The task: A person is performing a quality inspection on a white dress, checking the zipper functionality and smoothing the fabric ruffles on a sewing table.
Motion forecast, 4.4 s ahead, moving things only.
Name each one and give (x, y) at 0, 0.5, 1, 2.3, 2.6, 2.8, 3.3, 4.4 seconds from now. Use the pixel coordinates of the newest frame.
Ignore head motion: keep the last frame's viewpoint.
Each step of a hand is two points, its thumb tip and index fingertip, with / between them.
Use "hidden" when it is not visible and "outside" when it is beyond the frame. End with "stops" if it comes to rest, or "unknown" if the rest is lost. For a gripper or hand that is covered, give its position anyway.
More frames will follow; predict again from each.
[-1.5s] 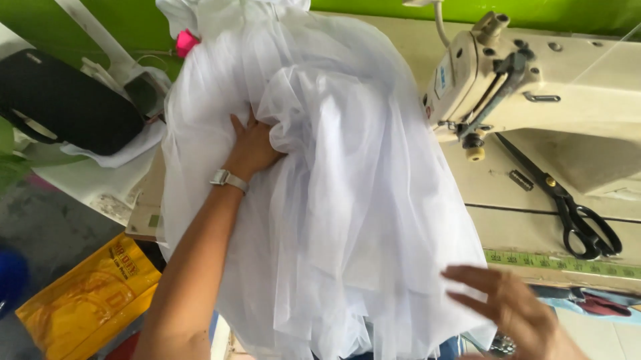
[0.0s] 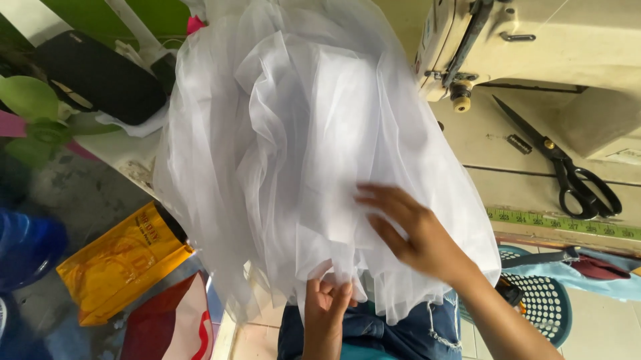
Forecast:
black tailor's scissors: (559, 160) (559, 160) (559, 160) (556, 155) (557, 161) (572, 179) (481, 305) (558, 163)
left hand: (346, 282)/(338, 267) (319, 269)/(329, 256) (349, 273)/(344, 286) (389, 236)/(397, 241) (388, 171)/(387, 181) (386, 161)/(384, 172) (397, 159)/(399, 167) (312, 343)/(324, 330)
right hand: (372, 219)/(355, 196) (341, 190)/(338, 164) (336, 190)/(337, 161) (579, 190)/(579, 171) (565, 204)/(582, 184) (582, 227)/(591, 193) (539, 319)/(536, 316) (571, 210)/(579, 186)

